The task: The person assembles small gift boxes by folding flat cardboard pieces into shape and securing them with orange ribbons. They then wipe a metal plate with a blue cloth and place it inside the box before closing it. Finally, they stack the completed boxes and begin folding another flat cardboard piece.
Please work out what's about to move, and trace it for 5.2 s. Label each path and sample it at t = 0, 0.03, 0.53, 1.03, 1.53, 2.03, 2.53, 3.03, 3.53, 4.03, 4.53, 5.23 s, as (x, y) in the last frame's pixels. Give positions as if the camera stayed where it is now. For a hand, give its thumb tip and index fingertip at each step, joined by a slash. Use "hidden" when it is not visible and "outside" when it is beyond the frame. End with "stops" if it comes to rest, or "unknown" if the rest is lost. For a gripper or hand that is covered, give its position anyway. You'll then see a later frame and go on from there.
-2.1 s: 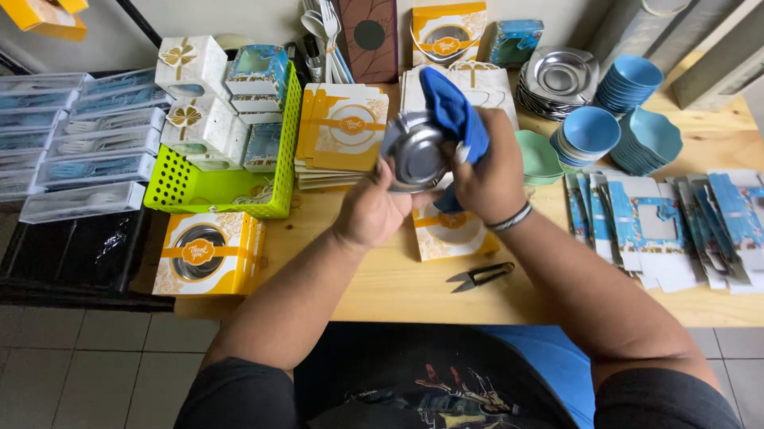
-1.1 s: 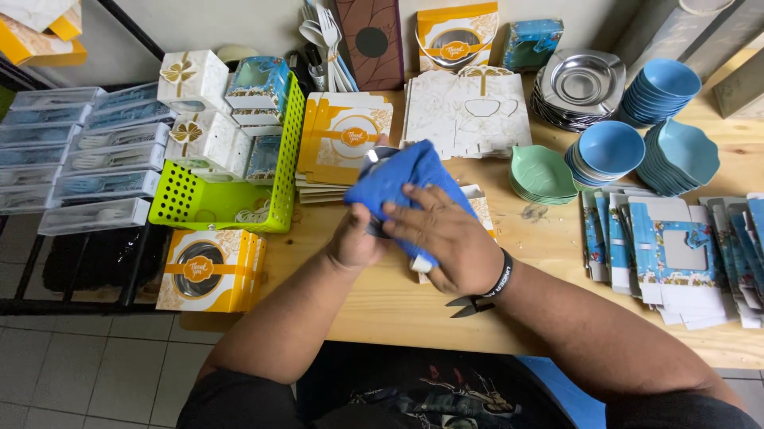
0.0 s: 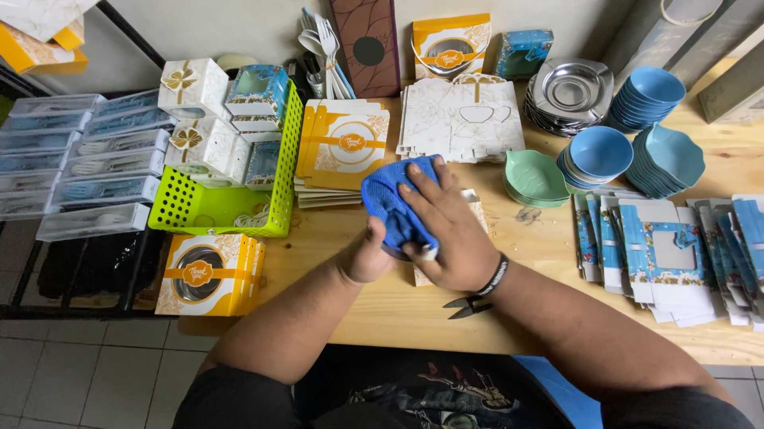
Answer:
square metal plate: (398, 214) (398, 214) (410, 178) (416, 174) (434, 177) (433, 185) (401, 170) (429, 213) (432, 220) (454, 197) (439, 223) (422, 182)
blue cloth: (400, 203) (396, 200) (443, 209) (447, 207) (416, 190) (418, 204) (477, 173) (462, 179) (440, 204) (424, 228) (462, 193) (439, 214)
left hand: (356, 206)/(420, 174) (354, 206)/(420, 175) (374, 200)/(395, 161) (398, 197)/(403, 186) (411, 208)/(413, 189) (409, 217)/(413, 196) (392, 198)/(384, 163) (420, 232)/(430, 211) (418, 234)/(426, 221) (425, 242)/(435, 223) (429, 237)/(437, 220) (407, 217)/(411, 197)
right hand: (407, 252)/(395, 191) (405, 255)/(391, 193) (434, 198)/(441, 167) (457, 173)/(469, 145) (424, 224)/(408, 188) (427, 223)/(411, 199) (482, 187)/(481, 163) (462, 189)/(464, 168) (432, 216)/(445, 192) (426, 235)/(431, 201) (452, 205)/(460, 176) (443, 218)/(441, 194)

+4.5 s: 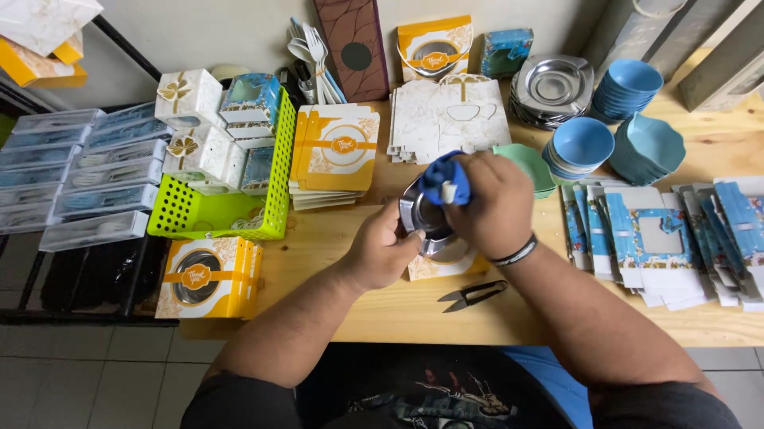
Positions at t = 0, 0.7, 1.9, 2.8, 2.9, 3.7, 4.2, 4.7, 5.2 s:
square metal plate: (429, 214) (410, 175) (381, 166) (414, 188) (424, 180) (444, 168) (479, 148) (460, 161) (412, 186)
blue cloth: (445, 180) (424, 202) (450, 181) (469, 252) stops
orange and white gift box: (445, 250) (445, 250) (445, 250) (445, 250) (445, 250) (419, 224) (416, 188) (419, 196) (413, 181)
left hand: (419, 229)/(426, 212) (397, 210)/(400, 190) (369, 175)/(362, 166) (393, 190)/(396, 180) (388, 192)/(399, 183) (409, 216)/(393, 190) (384, 187)/(384, 158) (387, 192)/(392, 164) (378, 184)/(369, 152)
right hand: (439, 196)/(446, 167) (432, 210)/(428, 186) (463, 187)/(463, 168) (439, 193)/(443, 200) (453, 184)/(456, 197) (470, 161)/(469, 171) (517, 152)/(510, 147) (491, 148)/(486, 132) (453, 172)/(478, 139)

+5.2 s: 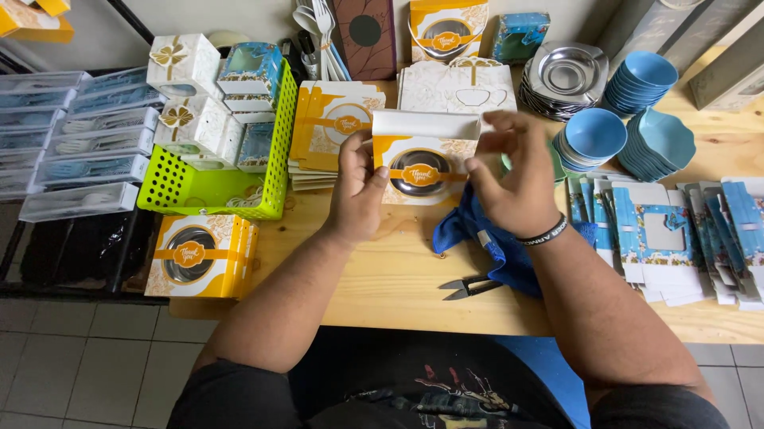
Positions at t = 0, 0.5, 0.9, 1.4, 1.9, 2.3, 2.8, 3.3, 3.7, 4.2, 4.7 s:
square metal plate: (420, 173) (420, 172) (412, 159) (422, 174) (424, 176) (425, 183) (425, 185) (428, 189) (424, 190) (426, 190) (429, 185)
orange and white gift box: (423, 167) (420, 167) (410, 153) (423, 167) (427, 169) (428, 173) (425, 177) (426, 180) (424, 181) (426, 183) (429, 186)
left hand: (385, 169)/(377, 134) (384, 173)/(374, 129) (374, 164)/(366, 126) (385, 172)/(387, 139) (391, 178)/(392, 133) (391, 172)/(398, 150) (392, 168)/(397, 148) (392, 168)/(396, 161) (393, 167)/(395, 166) (399, 173)/(412, 158) (401, 196)/(377, 131)
right hand: (468, 158)/(496, 125) (463, 164)/(477, 134) (455, 186)/(465, 185) (460, 156)/(474, 129) (465, 155)/(473, 137) (468, 155)/(468, 149) (469, 149)/(462, 146) (464, 154)/(465, 150) (465, 155)/(462, 156) (453, 172)/(448, 162) (469, 166)/(467, 137)

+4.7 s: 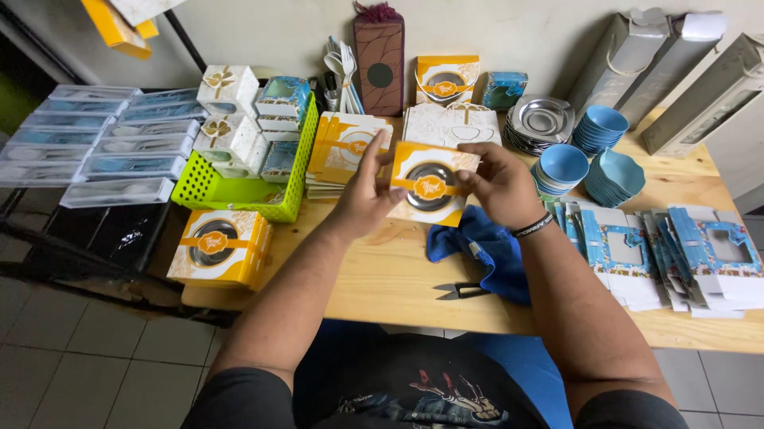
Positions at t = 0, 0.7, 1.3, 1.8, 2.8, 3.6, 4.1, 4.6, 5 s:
square metal plate: (430, 187) (436, 201) (491, 182) (506, 204) (308, 245) (209, 246) (207, 240) stops
blue cloth: (482, 248) (465, 289) (475, 311) (443, 248) (460, 229) stops
orange and white gift box: (431, 185) (433, 200) (489, 181) (504, 202) (309, 245) (207, 247) (208, 239) stops
left hand: (407, 193)/(391, 139) (438, 286)/(423, 240) (459, 310)/(459, 285) (430, 240)/(420, 205) (350, 353)/(351, 335) (323, 345)/(328, 330) (327, 342)/(329, 327) (224, 333)/(210, 323) (183, 284)/(160, 268)
right hand: (463, 174)/(463, 150) (466, 215)/(466, 196) (522, 205)/(536, 189) (540, 224)/(556, 207) (326, 260)/(339, 220) (200, 304)/(199, 259) (211, 291)/(205, 250) (373, 297)/(367, 271) (304, 309)/(302, 268)

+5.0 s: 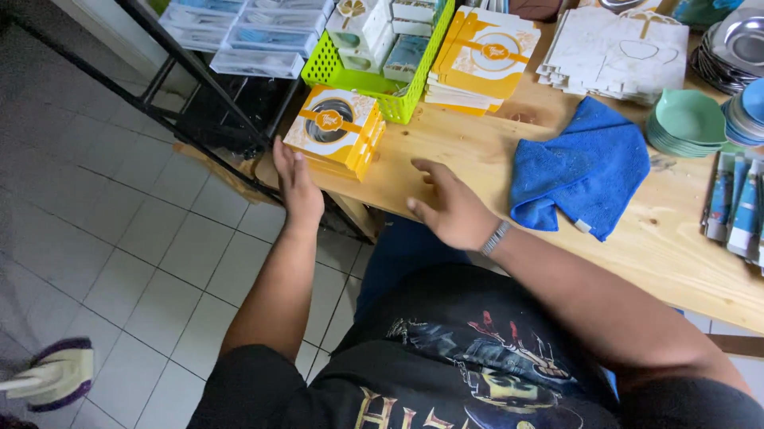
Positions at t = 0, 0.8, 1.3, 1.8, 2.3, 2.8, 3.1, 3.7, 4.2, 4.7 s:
square metal plate: (328, 120) (353, 150) (454, 179) hidden hidden hidden (465, 189) (456, 182) (460, 140) (400, 149)
orange and white gift box: (328, 120) (353, 149) (455, 174) (465, 176) (441, 173) (439, 173) (466, 178) (460, 168) (460, 140) (400, 149)
stack of orange gift boxes: (339, 136) (358, 167) (455, 129) (465, 137) (440, 138) (437, 140) (466, 133) (464, 129) (458, 167) (403, 177)
left hand: (306, 154)/(288, 137) (334, 161)/(327, 142) (428, 179)/(401, 128) (456, 196)/(412, 115) (459, 195)/(412, 113) (460, 195)/(414, 115) (454, 188)/(411, 112) (449, 167)/(413, 103) (430, 140)/(419, 116) (370, 155)/(361, 141)
right hand: (409, 202)/(413, 164) (374, 151)/(395, 137) (479, 179)/(502, 114) (500, 180)/(525, 106) (423, 179)/(439, 112) (424, 178)/(431, 115) (479, 206)/(529, 91) (481, 177)/(506, 109) (488, 130)/(508, 121) (419, 161)/(447, 134)

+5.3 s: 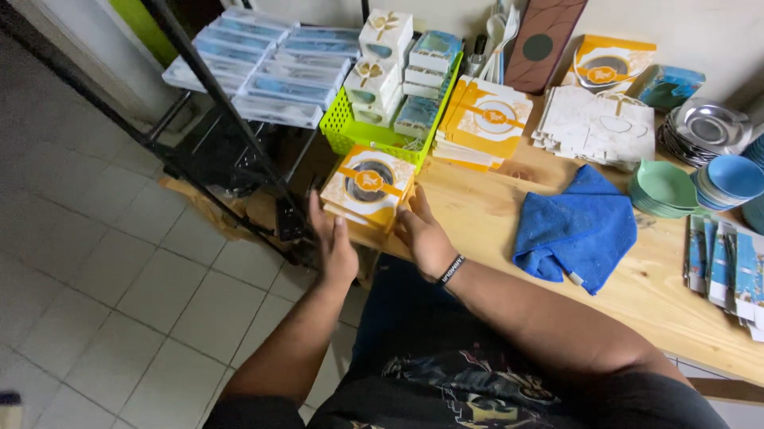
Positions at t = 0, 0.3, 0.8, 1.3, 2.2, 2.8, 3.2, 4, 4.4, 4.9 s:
square metal plate: (369, 181) (362, 175) (355, 174) stops
blue cloth: (575, 230) (575, 230) (575, 230) (575, 230) (575, 230) (575, 230) (575, 230) (582, 222) (512, 206) (501, 147)
orange and white gift box: (369, 181) (362, 175) (355, 174) stops
stack of orange gift boxes: (372, 200) (366, 193) (360, 190) stops
left hand: (344, 211)/(315, 187) (336, 196)/(313, 178) (340, 197)/(313, 184) (334, 193)/(307, 179) (374, 216)/(308, 185) (365, 216)/(315, 183) (367, 215)/(316, 183) (476, 292)/(470, 248) (486, 247)/(501, 228) (451, 150)/(451, 151)
right hand: (396, 201)/(420, 181) (387, 197)/(406, 177) (372, 198)/(403, 167) (374, 193)/(401, 166) (630, 297)/(628, 278) (620, 297)/(618, 280) (620, 294)/(617, 279) (535, 258)/(560, 229) (563, 255)/(557, 228) (541, 225)/(538, 197)

